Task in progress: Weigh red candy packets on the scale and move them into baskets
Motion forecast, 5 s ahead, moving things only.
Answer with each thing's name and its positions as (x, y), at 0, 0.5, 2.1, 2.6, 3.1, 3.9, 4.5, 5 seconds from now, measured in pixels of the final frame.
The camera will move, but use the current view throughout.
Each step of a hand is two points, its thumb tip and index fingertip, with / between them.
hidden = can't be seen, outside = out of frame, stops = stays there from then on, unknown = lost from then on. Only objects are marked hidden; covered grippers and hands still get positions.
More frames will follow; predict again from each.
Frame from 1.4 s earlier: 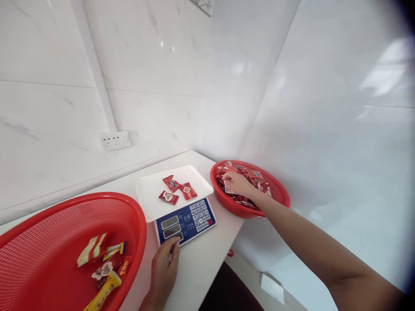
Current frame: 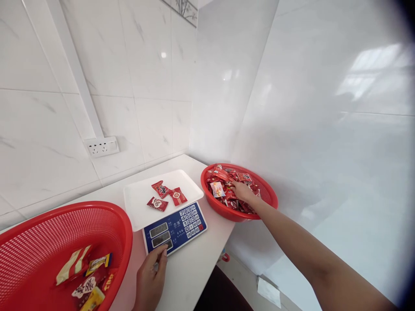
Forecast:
red candy packets: (231, 193) (206, 187) (180, 196) stops
left hand: (166, 253)/(166, 248) (166, 252)/(168, 247) (187, 271)/(191, 264) (186, 268)/(188, 263) (186, 267)/(189, 263) (183, 265)/(185, 259) stops
right hand: (232, 186)/(228, 185) (207, 175)/(204, 177) unknown

